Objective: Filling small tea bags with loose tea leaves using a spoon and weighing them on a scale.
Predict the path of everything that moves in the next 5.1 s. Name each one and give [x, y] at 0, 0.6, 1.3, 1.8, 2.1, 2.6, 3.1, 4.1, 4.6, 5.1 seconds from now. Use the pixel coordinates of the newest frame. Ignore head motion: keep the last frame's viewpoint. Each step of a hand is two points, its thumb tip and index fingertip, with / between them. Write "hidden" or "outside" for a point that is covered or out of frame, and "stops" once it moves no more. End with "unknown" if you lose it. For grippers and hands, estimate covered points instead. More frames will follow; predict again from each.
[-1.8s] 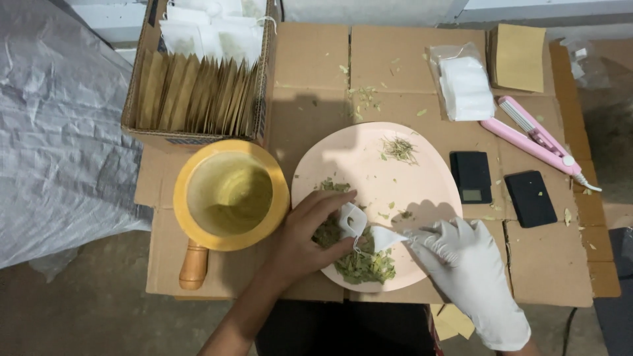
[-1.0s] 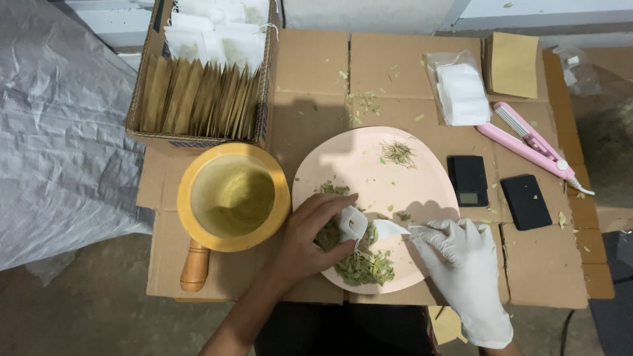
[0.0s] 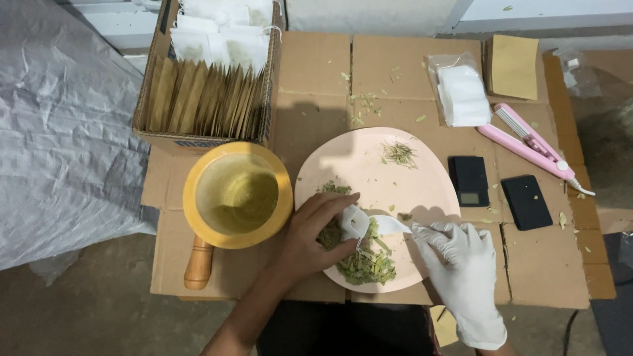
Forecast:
white plastic spoon: [401, 226] [400, 230] [402, 225] [407, 221] [399, 220] [396, 220] [390, 221] [422, 225] [410, 258] [408, 248]
right hand: [416, 237]/[420, 235] [414, 239]/[417, 234] [418, 235]/[417, 223] [433, 224]/[425, 213] [428, 218]/[412, 204] [455, 214]/[405, 196] [426, 224]/[416, 204] [436, 226]/[489, 242] [426, 259]/[419, 246] [426, 252]/[421, 242]

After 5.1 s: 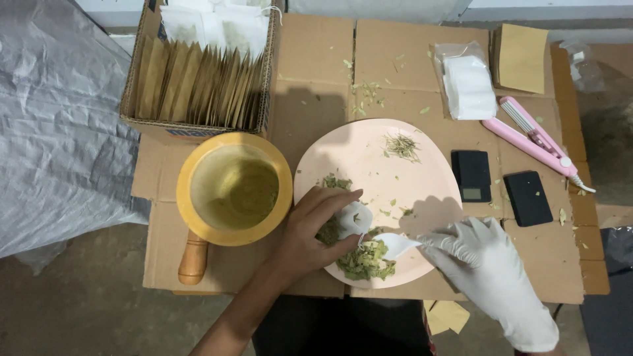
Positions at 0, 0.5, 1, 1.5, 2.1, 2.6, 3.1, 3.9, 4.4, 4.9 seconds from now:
white plastic spoon: [409, 243] [404, 235] [407, 227] [418, 218] [420, 219] [417, 215] [406, 219] [380, 223] [384, 221] [371, 217]
left hand: [360, 231]/[359, 193] [361, 233]/[361, 194] [360, 233]/[359, 194] [361, 234]/[360, 192] [363, 240]/[363, 195] stops
right hand: [427, 248]/[422, 238] [420, 240]/[415, 230] [424, 231]/[423, 227] [437, 224]/[433, 217] [450, 218]/[446, 220] [446, 218]/[437, 209] [419, 222]/[425, 209] [437, 217]/[431, 236] [449, 224]/[445, 239] [450, 211]/[432, 234]

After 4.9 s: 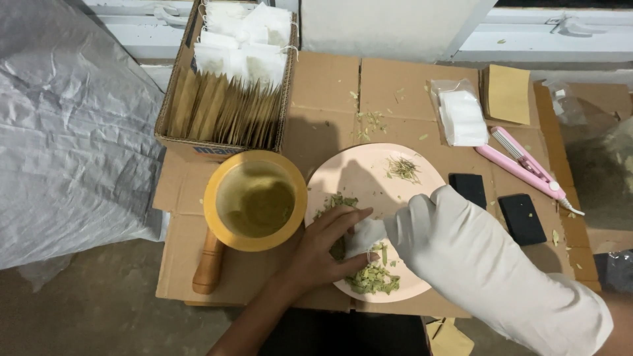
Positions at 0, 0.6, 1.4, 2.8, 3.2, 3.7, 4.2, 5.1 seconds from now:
white plastic spoon: [378, 228] [434, 245] [404, 251] [403, 237] [404, 236] [405, 235] [418, 234] [405, 229]
right hand: [449, 223]/[433, 245] [453, 258]/[469, 240] [420, 259]/[415, 249] [423, 246]/[427, 242] [420, 246]/[422, 239] [422, 244]/[426, 240] [431, 243]/[431, 233] [430, 228]/[432, 229]

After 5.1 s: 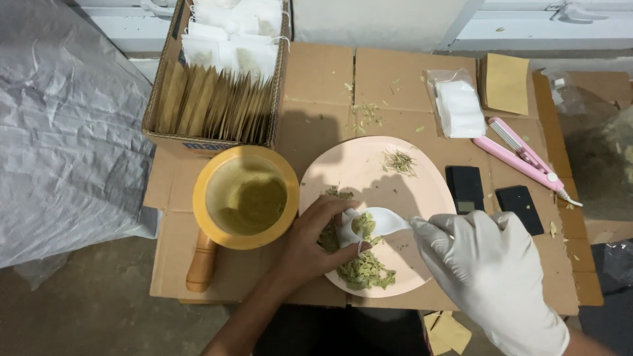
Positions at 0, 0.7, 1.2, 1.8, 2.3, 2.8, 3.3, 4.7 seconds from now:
white plastic spoon: [400, 223] [371, 228] [392, 228] [388, 242] [386, 246] [401, 237] [420, 228] [442, 255]
right hand: [425, 222]/[426, 223] [422, 238]/[424, 255] [445, 235]/[443, 243] [403, 247]/[410, 243] [397, 250]/[398, 243] [416, 248]/[412, 236] [447, 232]/[445, 225] [502, 270]/[489, 260]

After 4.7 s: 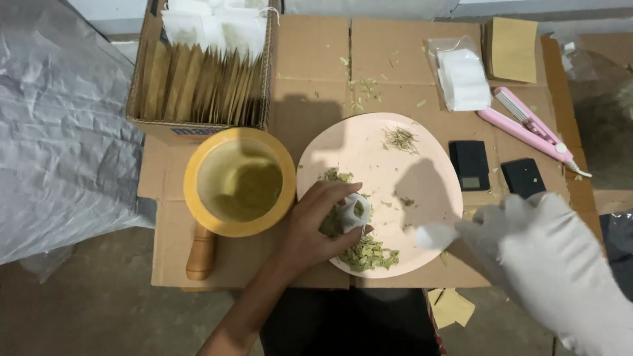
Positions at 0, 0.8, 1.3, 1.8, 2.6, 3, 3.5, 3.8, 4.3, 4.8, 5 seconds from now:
white plastic spoon: [446, 234] [396, 238] [415, 236] [398, 229] [403, 218] [408, 217] [417, 210] [409, 205] [389, 208] [381, 206] [427, 192]
left hand: [365, 227]/[360, 188] [365, 227]/[359, 188] [363, 225]/[359, 187] [366, 226]/[358, 187] [363, 226]/[359, 188] [366, 227]/[360, 188] [365, 228]/[360, 184] [364, 232]/[354, 179] stops
right hand: [509, 247]/[496, 238] [415, 244]/[419, 239] [431, 247]/[434, 233] [418, 234]/[424, 232] [419, 227]/[419, 217] [422, 228]/[423, 216] [447, 216]/[440, 205] [436, 209]/[424, 195] [446, 191]/[428, 208] [459, 195]/[437, 222] [500, 177]/[488, 206]

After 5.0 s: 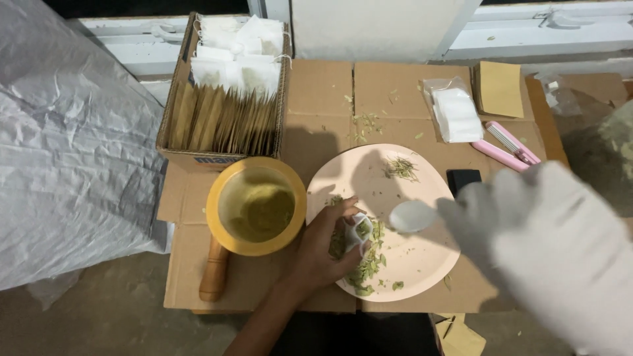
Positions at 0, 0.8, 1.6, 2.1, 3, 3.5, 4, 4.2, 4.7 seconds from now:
white drawstring tea bag: [359, 231] [411, 226] [411, 218] [428, 163] [421, 186] [417, 180] [417, 180] [416, 179] [427, 187]
white plastic spoon: [426, 215] [413, 245] stops
left hand: [367, 247]/[358, 203] [394, 229]/[416, 198] [405, 212]/[419, 181] [447, 146]/[437, 136] [423, 173]/[423, 176] [419, 168]/[411, 178] [416, 167]/[417, 171] [414, 163]/[419, 164] [425, 171]/[428, 170]
right hand: [489, 199]/[481, 225] [442, 251]/[442, 225] [418, 217]/[421, 211] [428, 149]/[434, 151] [483, 190]/[476, 169] [487, 207]/[477, 174] [465, 226]/[458, 159] [465, 223]/[454, 162] [454, 216]/[445, 158]

